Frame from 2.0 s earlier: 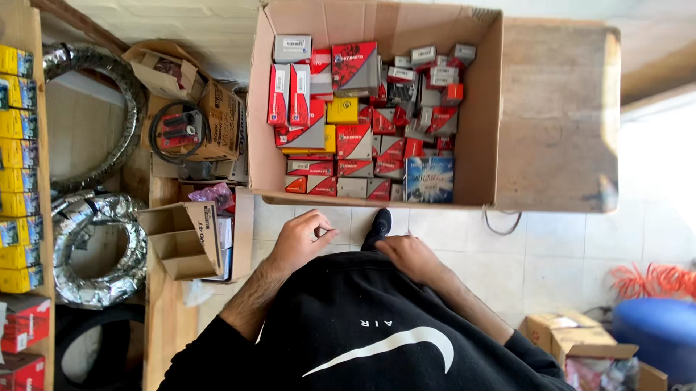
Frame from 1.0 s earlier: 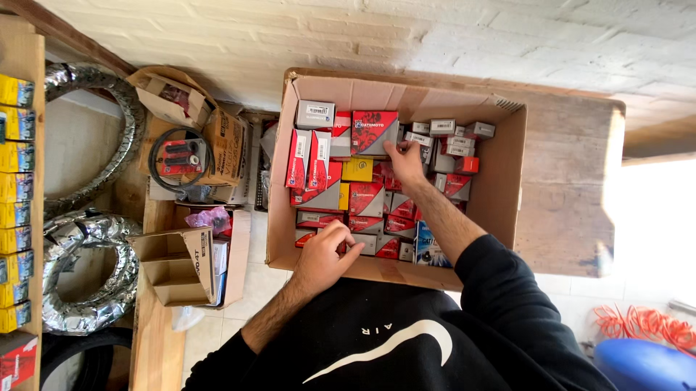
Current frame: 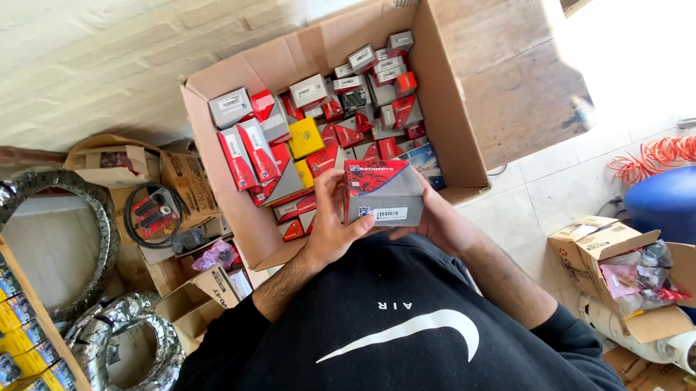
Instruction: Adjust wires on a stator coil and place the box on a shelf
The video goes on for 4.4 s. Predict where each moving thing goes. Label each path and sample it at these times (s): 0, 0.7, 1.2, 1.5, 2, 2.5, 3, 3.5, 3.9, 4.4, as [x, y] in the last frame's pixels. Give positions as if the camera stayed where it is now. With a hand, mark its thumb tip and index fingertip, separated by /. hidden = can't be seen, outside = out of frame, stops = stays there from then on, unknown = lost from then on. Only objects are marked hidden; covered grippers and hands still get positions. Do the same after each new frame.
red and grey square parts box: [382, 192] [565, 208] [627, 236] [629, 231] [614, 218] [559, 221] [530, 225] [430, 197] [375, 185] [376, 185]
stator coil with black cable: hidden hidden hidden hidden hidden [542, 225] [521, 226] [424, 198] [377, 194] [386, 202]
clear plastic bag: hidden hidden hidden hidden hidden [541, 223] [520, 224] [423, 196] [376, 192] [382, 197]
left hand: [375, 222]/[343, 167] [518, 243]/[483, 187] [572, 265]/[540, 223] [527, 187]/[542, 199] [612, 241]/[553, 170] [546, 246]/[522, 199] [520, 253]/[478, 203] [422, 221]/[397, 179] [381, 212]/[361, 172] [372, 210]/[354, 173]
right hand: [421, 194]/[396, 164] [603, 193]/[539, 184] [640, 225]/[589, 207] [675, 261]/[589, 186] [597, 263]/[599, 171] [542, 231]/[531, 173] [559, 201]/[523, 164] [452, 210]/[442, 199] [387, 212]/[383, 175] [389, 214]/[386, 178]

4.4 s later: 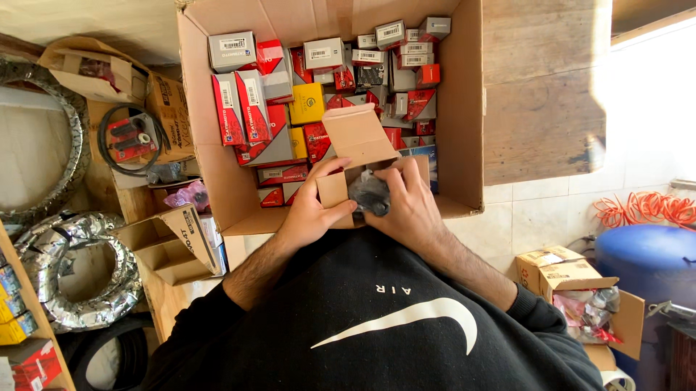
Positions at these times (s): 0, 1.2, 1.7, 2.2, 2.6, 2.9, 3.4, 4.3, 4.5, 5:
red and grey square parts box: [367, 179] [409, 156] stops
stator coil with black cable: [373, 198] [436, 191] [399, 192] [386, 183] [371, 189] [375, 196] [341, 182] [359, 187] [376, 186] [395, 191]
clear plastic bag: [370, 191] [428, 187] [385, 186] [373, 177] [364, 186] [375, 190] [436, 141] [410, 187] hidden hidden
left hand: [356, 203]/[348, 160] [426, 215]/[411, 155] [351, 176]/[359, 174] [334, 185]/[343, 174] [356, 204]/[353, 182] [372, 218]/[365, 181] [348, 190]/[326, 178] [358, 187]/[345, 171] [374, 197]/[357, 175] [371, 188]/[374, 180]
right hand: [373, 210]/[380, 173] [439, 162]/[402, 157] [418, 172]/[394, 170] [419, 154]/[398, 157] [407, 161]/[383, 177] [415, 165]/[399, 180] [461, 130]/[492, 117] [402, 178]/[413, 180] [395, 186]/[380, 171] [413, 174]/[395, 165]

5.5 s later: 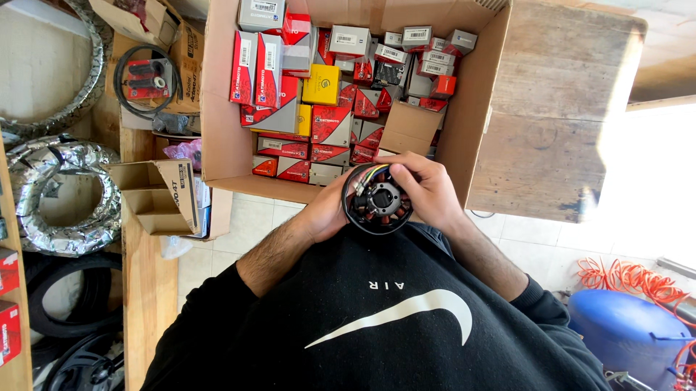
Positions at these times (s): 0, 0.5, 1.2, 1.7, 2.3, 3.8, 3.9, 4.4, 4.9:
stator coil with black cable: [378, 199] [373, 189] [358, 222] [296, 225] [220, 279] [241, 271] [245, 269] [238, 276] [236, 285]
left hand: [356, 166]/[371, 167] [369, 181]/[374, 172] [332, 213]/[363, 204] [277, 248]/[282, 224] [218, 309]/[208, 283] [222, 286]/[196, 275] [231, 288]/[206, 263] [208, 288]/[190, 273] [218, 306]/[198, 283]
right hand: [394, 164]/[377, 158] [444, 140]/[440, 139] [400, 173]/[395, 175] [341, 222]/[333, 211] [225, 315]/[227, 237] [248, 303]/[235, 245] [250, 296]/[235, 241] [245, 302]/[229, 252] [252, 304]/[241, 255]

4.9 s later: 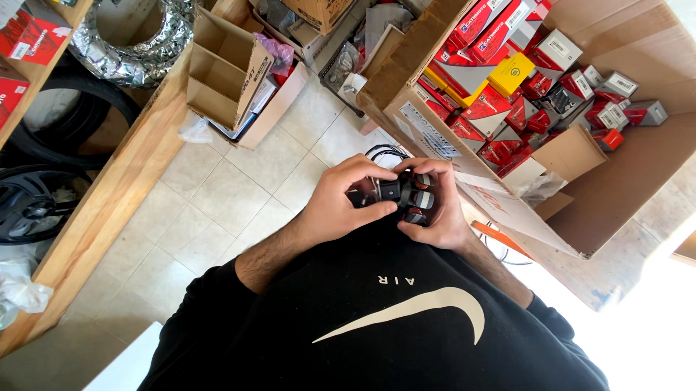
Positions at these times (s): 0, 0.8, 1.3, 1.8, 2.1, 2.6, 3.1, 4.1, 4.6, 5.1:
stator coil with black cable: [414, 197] [414, 197] [418, 192] [417, 196] [413, 197] [407, 199] [405, 198] [366, 182] [344, 186] [339, 192]
left hand: [396, 205]/[395, 173] [379, 196]/[380, 185] [385, 201]/[382, 213] [378, 218]/[378, 223] [390, 222]/[390, 228] [386, 195]/[393, 180] [391, 186]/[386, 179] [359, 177]/[362, 163] [338, 179]/[346, 171] [329, 184]/[342, 183]
right hand: [398, 224]/[424, 173] [388, 216]/[418, 172] [390, 207]/[425, 180] [384, 211]/[421, 186] [378, 217]/[414, 189] [382, 222]/[423, 178] [380, 219]/[419, 176] [357, 201]/[377, 150] [346, 211]/[366, 167] [325, 212]/[356, 163]

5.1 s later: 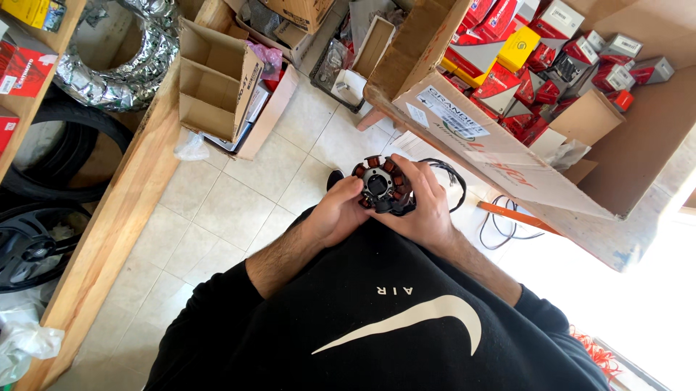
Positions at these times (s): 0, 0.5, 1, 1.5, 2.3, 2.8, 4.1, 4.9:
stator coil with black cable: [380, 185] [363, 166] [305, 123] [353, 162] [426, 183] [423, 164] [420, 167] [418, 175]
left hand: [367, 178]/[380, 176] [365, 167]/[367, 164] [301, 122]/[309, 117] [354, 163]/[342, 140] [407, 195]/[404, 158] [382, 143]/[425, 126] [379, 126]/[434, 133] [374, 134]/[432, 144]
right hand: [366, 208]/[395, 153] [370, 205]/[413, 144] [440, 200]/[437, 181] [453, 176]/[443, 168] [430, 187]/[430, 154] [424, 179]/[426, 160] [420, 226]/[415, 194] [449, 199]/[442, 160]

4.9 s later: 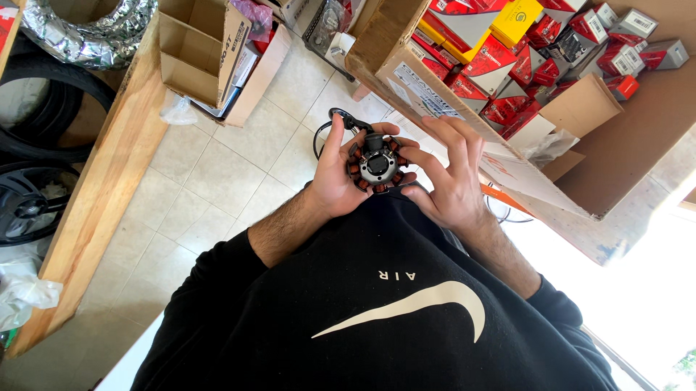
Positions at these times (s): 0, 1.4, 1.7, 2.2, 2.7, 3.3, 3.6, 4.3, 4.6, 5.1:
stator coil with black cable: [377, 164] [368, 177] [366, 177] [378, 149] [371, 153] [376, 152] [351, 145] [341, 153] [388, 204] [416, 229]
left hand: [332, 117]/[396, 130] [359, 180]/[343, 150] [340, 147]/[342, 122] [344, 152]/[348, 145] [363, 156]/[367, 120] [371, 133]/[382, 132] [345, 128]/[365, 118] [339, 133]/[340, 112] [396, 195]/[398, 171] [386, 269]/[418, 214]
right hand: [402, 194]/[403, 149] [367, 167]/[358, 147] [359, 168]/[351, 149] [383, 142]/[389, 123] [390, 145]/[378, 127] [363, 180]/[389, 116] [374, 179]/[385, 145] [393, 200]/[391, 188] [439, 176]/[415, 164] [455, 180]/[434, 173]

